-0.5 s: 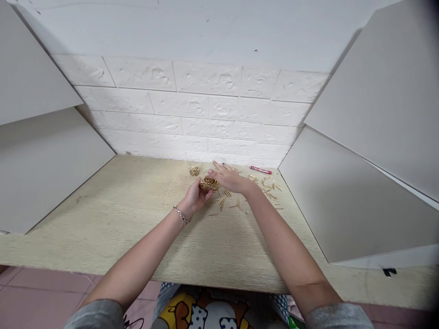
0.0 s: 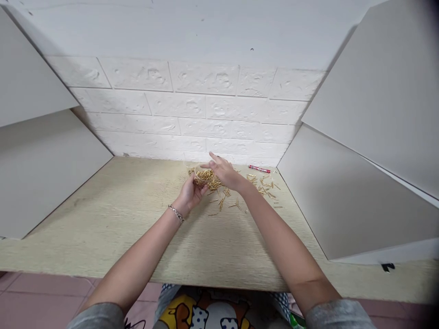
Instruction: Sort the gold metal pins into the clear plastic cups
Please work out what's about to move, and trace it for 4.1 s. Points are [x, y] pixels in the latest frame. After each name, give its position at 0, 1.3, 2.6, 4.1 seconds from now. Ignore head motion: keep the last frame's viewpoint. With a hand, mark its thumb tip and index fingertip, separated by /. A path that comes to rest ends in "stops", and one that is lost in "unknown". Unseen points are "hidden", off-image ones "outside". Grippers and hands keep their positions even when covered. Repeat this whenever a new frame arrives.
left hand: [198, 174]/[203, 172] [188, 172]/[195, 171] [188, 173]/[196, 171] [191, 175]/[197, 173]
right hand: [208, 161]/[202, 162] [197, 194]/[196, 186] [201, 187]/[205, 178] [211, 181]/[215, 182]

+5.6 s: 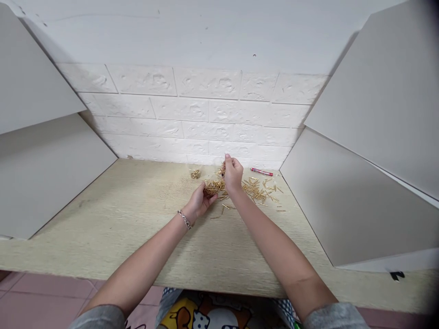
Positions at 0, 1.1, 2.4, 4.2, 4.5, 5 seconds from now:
right hand: [228, 155]/[226, 166] [219, 163]/[222, 171] [221, 161]/[222, 174] [197, 186]/[202, 188] [200, 182]/[206, 188] [202, 184]/[200, 185]

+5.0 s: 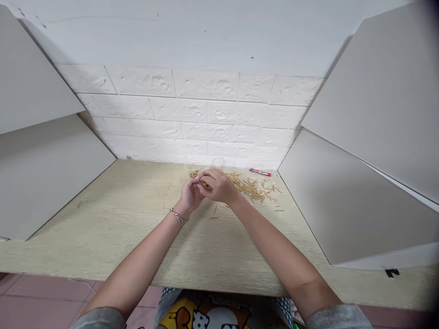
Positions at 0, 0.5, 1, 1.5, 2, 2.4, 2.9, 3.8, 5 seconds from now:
clear plastic cup of gold pins: [204, 186] [209, 184] [207, 184] [206, 182] [201, 175] [196, 172] stops
left hand: [201, 180]/[205, 178] [218, 188]/[216, 175] [215, 183]/[216, 176] [213, 182]/[213, 176] [210, 180]/[202, 168] [205, 176]/[193, 164] [205, 176]/[194, 165] stops
right hand: [201, 184]/[199, 185] [206, 184]/[203, 182] [203, 183]/[206, 187] [202, 182]/[203, 185] [210, 176]/[203, 168] [206, 190]/[205, 189] [209, 192]/[209, 193] [216, 192]/[209, 196] [205, 196]/[199, 185]

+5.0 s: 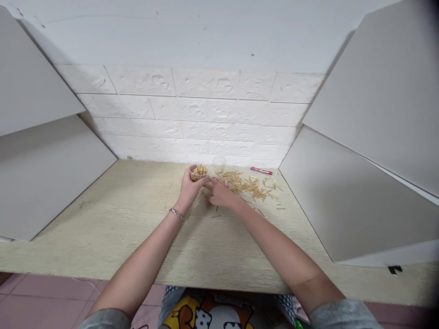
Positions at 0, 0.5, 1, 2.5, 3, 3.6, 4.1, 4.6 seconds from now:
right hand: [206, 195]/[200, 184] [201, 197]/[201, 197] [202, 197]/[201, 197] unknown

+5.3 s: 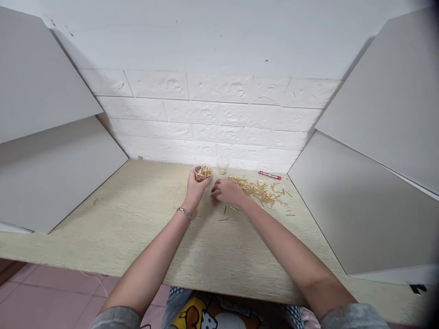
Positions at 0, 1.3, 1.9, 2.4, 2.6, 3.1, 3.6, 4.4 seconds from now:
clear plastic cup of gold pins: [203, 174] [206, 176] [210, 179] [220, 186] stops
handful of gold pins: hidden hidden [234, 186] [235, 187] [234, 187] [237, 187] [246, 177] [227, 172]
left hand: [211, 177]/[202, 168] [215, 180]/[206, 169] [219, 183]/[210, 171] [228, 191]/[220, 180] [228, 192]/[220, 181] [229, 194]/[223, 182] [232, 194]/[213, 170] [231, 194]/[220, 172]
right hand: [212, 195]/[212, 194] [218, 191]/[226, 177] [229, 183]/[230, 181] [231, 183]/[233, 185] [230, 182]/[234, 186] [234, 177]/[237, 185] [246, 163]/[249, 174] [229, 159]/[232, 171]

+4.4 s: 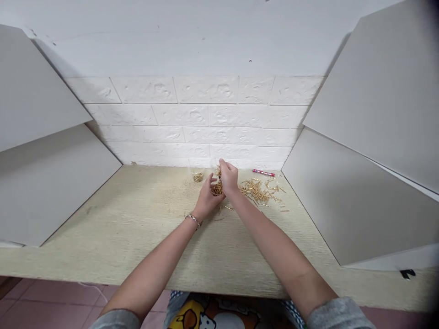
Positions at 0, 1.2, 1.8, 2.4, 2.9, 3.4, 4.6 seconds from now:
handful of gold pins: [219, 173] [217, 182] hidden hidden hidden hidden hidden
right hand: [222, 160]/[225, 172] [217, 174]/[217, 180] [218, 169]/[213, 176] [212, 186]/[208, 181] [212, 199]/[208, 188] [210, 200]/[208, 187] [276, 174]/[274, 175]

